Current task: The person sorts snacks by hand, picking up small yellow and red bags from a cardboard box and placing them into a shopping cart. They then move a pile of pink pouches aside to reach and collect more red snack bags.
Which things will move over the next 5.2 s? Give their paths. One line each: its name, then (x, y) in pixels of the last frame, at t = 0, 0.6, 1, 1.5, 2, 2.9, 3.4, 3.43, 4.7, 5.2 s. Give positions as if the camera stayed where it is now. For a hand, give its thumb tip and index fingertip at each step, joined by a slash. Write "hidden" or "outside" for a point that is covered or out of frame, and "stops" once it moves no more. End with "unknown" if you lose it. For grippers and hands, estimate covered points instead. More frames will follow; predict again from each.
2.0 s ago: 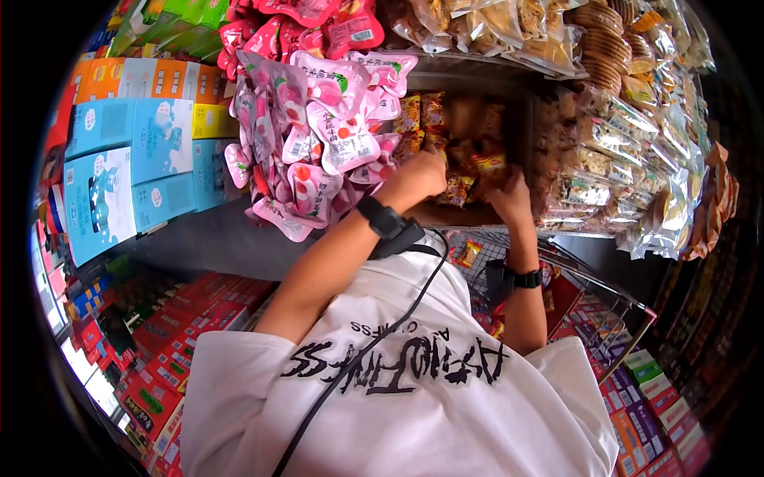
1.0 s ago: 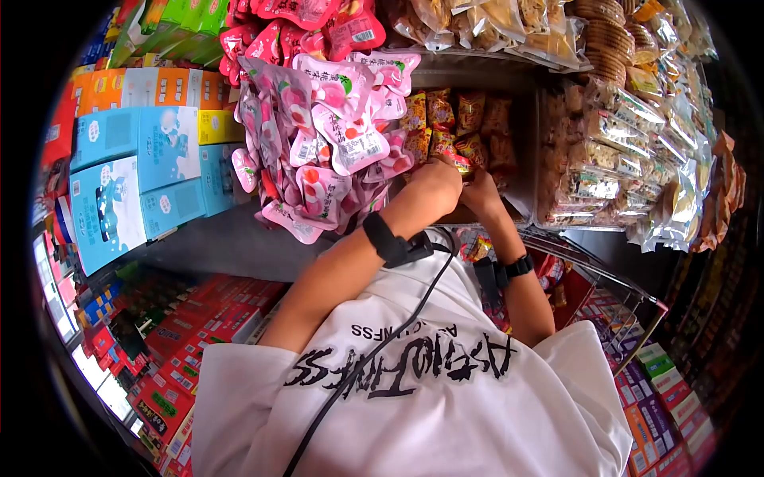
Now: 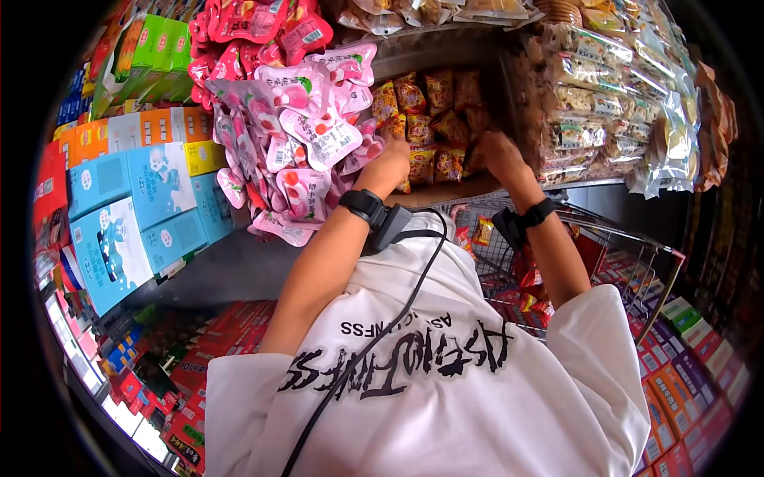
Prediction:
small yellow and red snack bag: (483, 230) (483, 230) (483, 230) (483, 230) (483, 230) (567, 253) (587, 231) (587, 231) (586, 224) (579, 238)
left hand: (387, 161)/(389, 140) (395, 167)/(396, 148) (399, 165)/(396, 139) (401, 156)/(404, 138) (447, 167)/(436, 144) (447, 167)/(438, 151) stops
right hand: (484, 150)/(482, 141) (475, 153)/(465, 138) (474, 145)/(470, 132) (597, 231)/(599, 228) (543, 226)/(550, 226) (561, 244)/(560, 244) (585, 217)/(582, 218) (584, 217)/(582, 217) (580, 216)/(587, 226) (584, 239)/(593, 237)

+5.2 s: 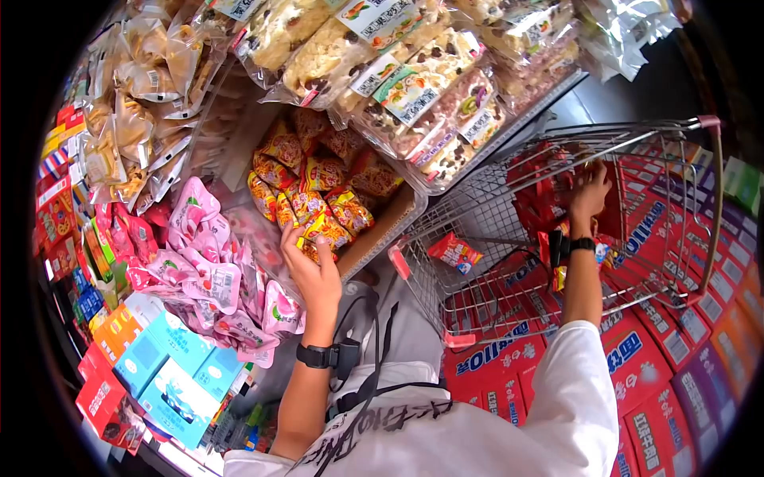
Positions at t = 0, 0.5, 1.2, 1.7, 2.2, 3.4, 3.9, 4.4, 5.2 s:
small yellow and red snack bag: (569, 191) (512, 308) (333, 233) (327, 212) (276, 175) (290, 167) (233, 137) (266, 128) (287, 125)
small yellow and red snack bag: hidden (489, 240) (295, 207) (367, 183) (365, 197) stops
left hand: (321, 239)/(304, 231) (350, 271)/(322, 230) (294, 238)/(289, 211) (375, 212)/(360, 209) (296, 185)/(291, 158) (314, 176)/(294, 164) (308, 173)/(280, 153) (315, 165)/(278, 146) (295, 157)/(293, 147)
right hand: (587, 172)/(598, 163) (513, 299)/(535, 289) (343, 213)/(351, 163) (347, 188)/(357, 154) (262, 166)/(273, 135) (328, 185)/(305, 139) (249, 144)/(216, 96) (271, 141)/(266, 109) (304, 152)/(296, 120)

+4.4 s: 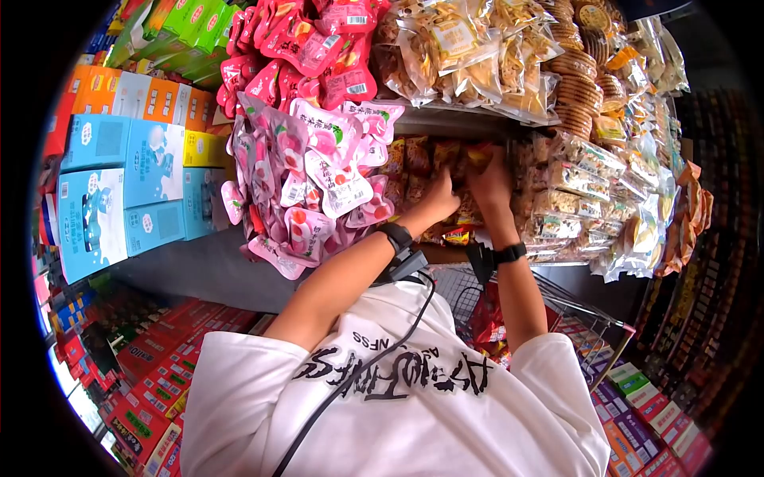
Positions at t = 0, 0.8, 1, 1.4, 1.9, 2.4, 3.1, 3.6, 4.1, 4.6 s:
red snack bag with blue cartoon: (512, 360) (512, 360) (512, 360) (512, 360) (512, 360) (512, 360) (512, 360) (512, 360) (512, 351) (455, 279)
left hand: (456, 190)/(451, 157) (462, 179)/(455, 167) (461, 179)/(451, 166) (456, 191)/(453, 182) (458, 199)/(458, 188) (452, 222)/(454, 214) (456, 219)/(468, 214) (474, 222)/(473, 204) (487, 271)/(486, 255) (482, 268)/(480, 252)
right hand: (472, 163)/(489, 148) (466, 182)/(479, 163) (465, 178)/(484, 162) (478, 163)/(474, 154) (467, 172)/(467, 152) (483, 182)/(479, 160) (485, 211)/(486, 193) (481, 317)/(488, 312) (497, 348)/(501, 353) (500, 344)/(507, 364)

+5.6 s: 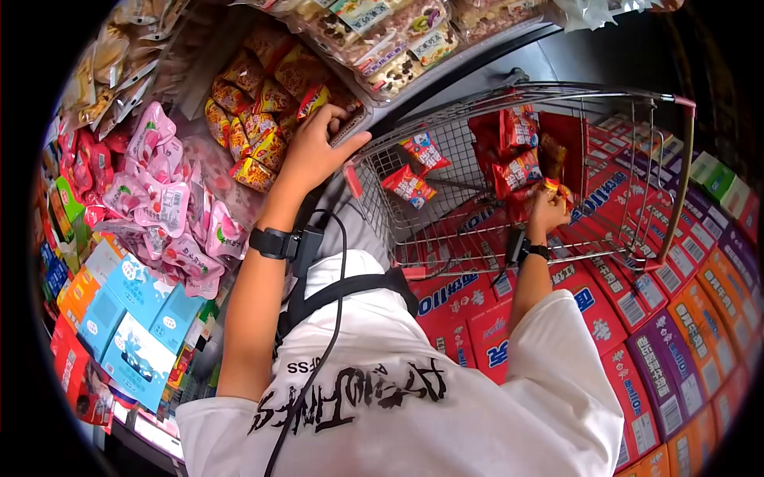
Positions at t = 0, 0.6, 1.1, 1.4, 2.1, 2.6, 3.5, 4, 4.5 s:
handful of yellow and red snack bags: (555, 191) (544, 169) (543, 164) (546, 180) (540, 206) (388, 157) (224, 107) (200, 111) (209, 123)
left hand: (367, 138)/(341, 121) (364, 135)/(342, 119) (367, 134)/(343, 114) (366, 133)/(343, 114) (369, 134)/(339, 113) (287, 171)/(293, 133) (209, 185)/(184, 157) (197, 196)/(177, 164) (302, 172)/(273, 129)
right hand: (543, 189)/(552, 194) (559, 168)/(549, 182) (556, 162)/(541, 168) (560, 172)/(549, 174) (551, 204)/(546, 203) (377, 173)/(391, 95) (215, 126)/(232, 112) (181, 149)/(208, 138) (506, 128)/(507, 129)

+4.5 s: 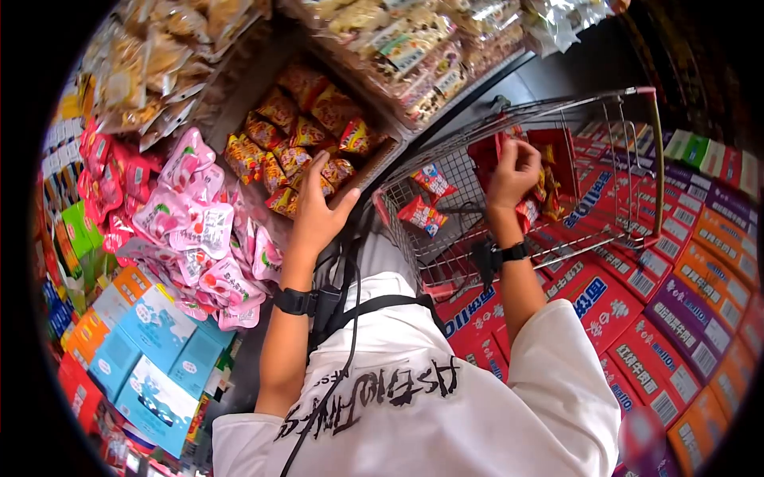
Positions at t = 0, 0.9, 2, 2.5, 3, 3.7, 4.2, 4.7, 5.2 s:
small yellow and red snack bag: hidden (537, 177) (298, 160) (248, 136) (248, 136) (249, 141) (251, 138) (243, 132) (249, 134)
small yellow and red snack bag: hidden hidden (315, 217) (262, 185) (256, 187) hidden hidden hidden hidden
left hand: (353, 190)/(324, 154) (370, 191)/(343, 156) (329, 230)/(306, 188) (277, 191)/(260, 205) (266, 192)/(259, 196) (283, 199)/(258, 194) (283, 195)/(268, 194) (275, 192)/(257, 193) (283, 202)/(261, 189)
right hand: (512, 140)/(512, 141) (529, 163)/(536, 147) (312, 198)/(311, 184) (266, 165)/(257, 155) (264, 155)/(251, 133) (260, 158)/(246, 138) (260, 143)/(247, 142) (232, 151)/(251, 108) (249, 147)/(246, 114)

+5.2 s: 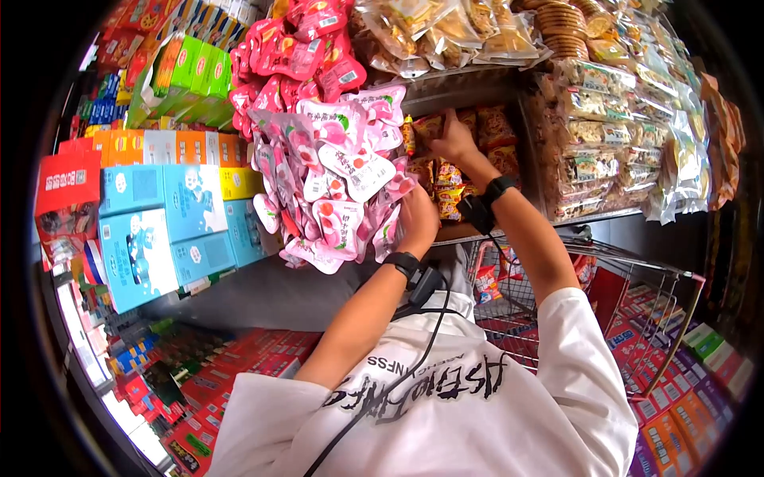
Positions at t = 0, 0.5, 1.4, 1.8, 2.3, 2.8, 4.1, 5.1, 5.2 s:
bunch of yellow and red snack bags: hidden hidden (583, 316) (581, 314) (578, 310) (585, 309) (538, 286) (554, 281) (531, 243)
left hand: (423, 200)/(415, 177) (427, 197)/(425, 182) (472, 217)/(469, 209) (476, 241)/(471, 213) (474, 236)/(473, 213) (474, 236)/(471, 211) (476, 236)/(473, 212) (495, 236)/(488, 201) (488, 210)/(482, 179)
right hand: (428, 139)/(441, 113) (526, 161)/(528, 151) (581, 323)/(591, 345) (584, 312)/(576, 325) (578, 309)/(580, 324) (576, 308)/(591, 315) (521, 291)/(544, 283) (562, 314)/(555, 279) (547, 278)/(531, 240)

